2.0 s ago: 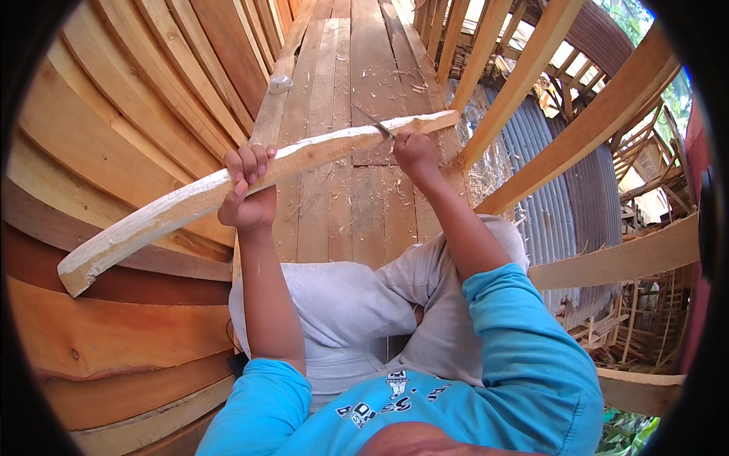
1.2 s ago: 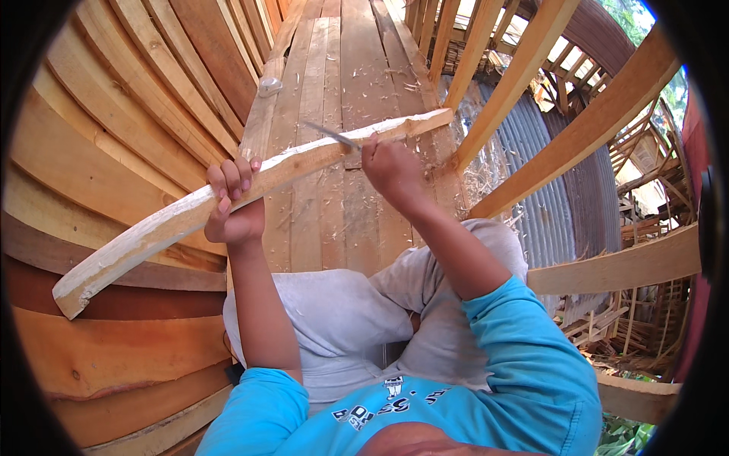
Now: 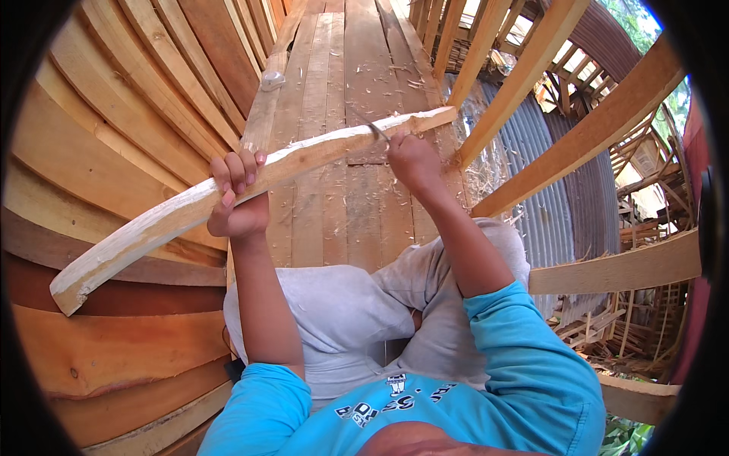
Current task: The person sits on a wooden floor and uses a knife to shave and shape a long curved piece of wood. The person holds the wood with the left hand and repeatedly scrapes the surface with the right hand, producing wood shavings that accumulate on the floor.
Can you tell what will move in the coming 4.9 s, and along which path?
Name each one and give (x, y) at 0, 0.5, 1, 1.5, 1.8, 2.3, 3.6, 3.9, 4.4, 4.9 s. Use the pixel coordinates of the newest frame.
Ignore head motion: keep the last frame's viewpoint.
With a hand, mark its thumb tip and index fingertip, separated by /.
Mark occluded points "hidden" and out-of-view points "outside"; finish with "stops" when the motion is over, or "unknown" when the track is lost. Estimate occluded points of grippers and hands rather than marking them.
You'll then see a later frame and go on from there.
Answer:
knife with dark handle: (378, 131) (387, 129) (378, 132) (384, 132) (402, 197) hidden (370, 210) (374, 190) (429, 150) (416, 184)
right hand: (397, 132)/(399, 154) (402, 130)/(402, 148) (405, 135)/(406, 150) (398, 138)/(399, 156) (406, 189)/(425, 200) (341, 236)/(350, 220) (398, 206)/(392, 198) (393, 200)/(391, 192) (426, 172)/(432, 170) (434, 180)/(438, 179)

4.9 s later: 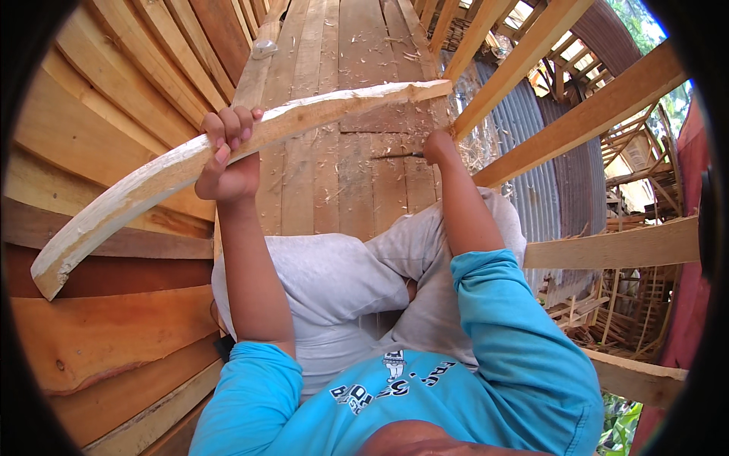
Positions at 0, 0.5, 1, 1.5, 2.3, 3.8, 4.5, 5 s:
knife with dark handle: (408, 155) (410, 166) (417, 125) (438, 123) (437, 139) (452, 119) (382, 133) (415, 119)
left hand: (225, 155)/(218, 144) (225, 155)/(219, 144) (224, 155)/(216, 146) (221, 156)/(213, 147) (219, 156)/(212, 147) (228, 155)/(221, 143) (215, 161)/(207, 153) (214, 162)/(206, 154)
right hand: (426, 152)/(430, 151) (431, 161)/(435, 153) (416, 141)/(423, 141) (423, 147)/(424, 150) (411, 137)/(414, 136) (450, 141)/(454, 139) (394, 143)/(395, 136) (421, 141)/(423, 140)

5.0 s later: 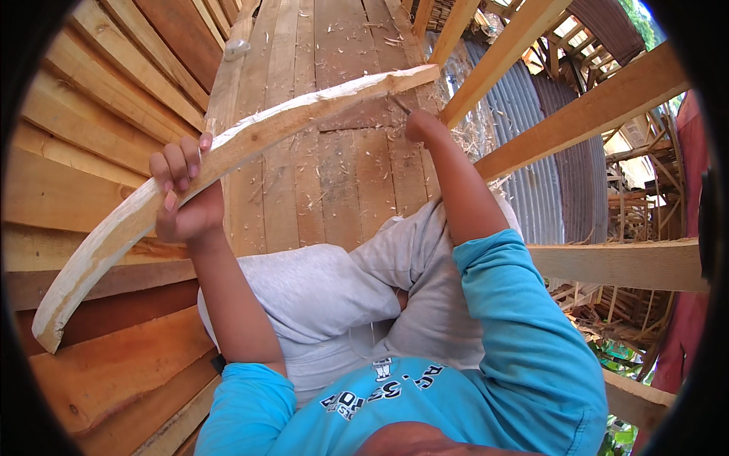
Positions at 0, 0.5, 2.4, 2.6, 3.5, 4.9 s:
knife with dark handle: (406, 109) (426, 90) (632, 178) (583, 140) (403, 74) (318, 106)
left hand: (170, 200)/(166, 188) (176, 196)/(170, 182) (169, 215)/(165, 202) (174, 197)/(169, 185) (177, 198)/(174, 183) (169, 203)/(166, 188)
right hand: (412, 133)/(415, 132) (435, 104)/(444, 108) (660, 263)/(650, 261) unknown

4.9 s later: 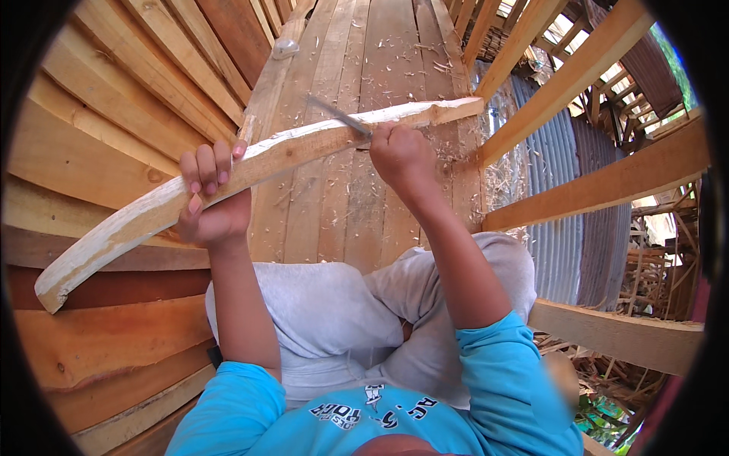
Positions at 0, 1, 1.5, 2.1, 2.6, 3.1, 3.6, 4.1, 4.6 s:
knife with dark handle: (357, 125) (364, 123) (373, 126) (399, 117) (402, 118) (386, 125) (395, 116) (386, 123) (370, 131)
left hand: (193, 205)/(192, 187) (191, 206)/(191, 191) (194, 203)/(196, 185) (208, 192)/(207, 175) (213, 191)/(212, 171) (200, 199)/(199, 182) stops
right hand: (393, 122)/(395, 141) (400, 127)/(398, 146) (396, 128)/(395, 149) (419, 121)/(419, 137) (411, 131)/(413, 151) (411, 127)/(409, 149) stops

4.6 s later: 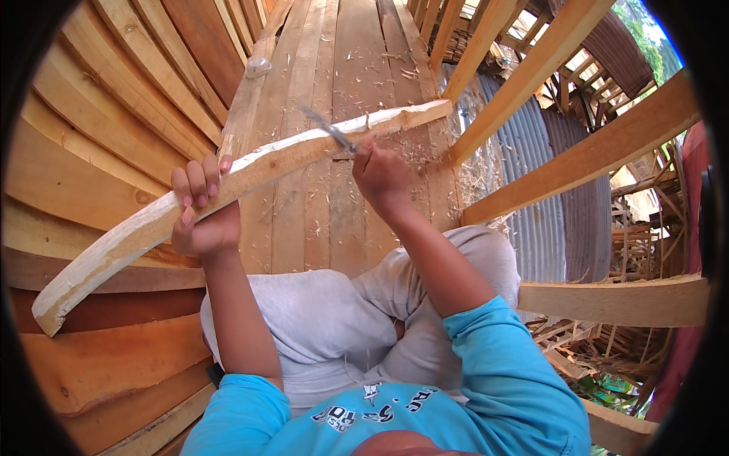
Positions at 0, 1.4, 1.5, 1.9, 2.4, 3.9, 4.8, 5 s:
long wooden stick with white edges: (238, 176) (234, 177) (233, 176) (233, 179) (237, 177) (261, 175) (250, 179) (242, 175)
knife with dark handle: (343, 140) (376, 123) (378, 122) (428, 63) (381, 115) (402, 115) (419, 121) (415, 115)
left hand: (188, 215)/(185, 202) (202, 218)/(189, 198) (205, 217)/(189, 196) (207, 218)/(194, 197) (201, 219)/(187, 200) (224, 212)/(210, 195) (197, 218)/(187, 203) (188, 221)/(177, 208)
right hand: (378, 136)/(376, 157) (395, 119)/(402, 133) (396, 116)/(405, 130) (417, 64)/(434, 84) (381, 123)/(396, 134) (393, 108)/(420, 137) (394, 120)/(410, 145) (389, 117)/(405, 139)

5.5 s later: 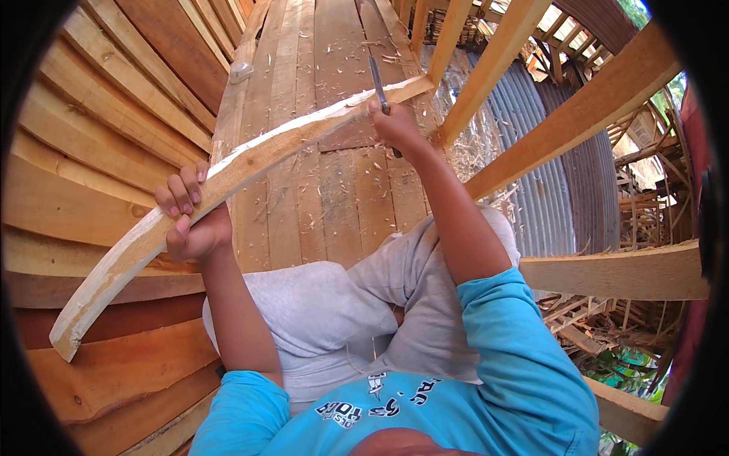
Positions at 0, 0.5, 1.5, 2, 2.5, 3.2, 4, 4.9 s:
knife with dark handle: (384, 103) (350, 117) (356, 101) (358, 106) (335, 121) (343, 119) (333, 126) (371, 105)
right hand: (366, 109)/(377, 120) (354, 124)/(363, 128) (372, 100)/(375, 123) (375, 105)/(378, 127) (360, 110)/(366, 133) (373, 108)/(374, 133) (374, 111)/(376, 135) (382, 105)/(380, 129)

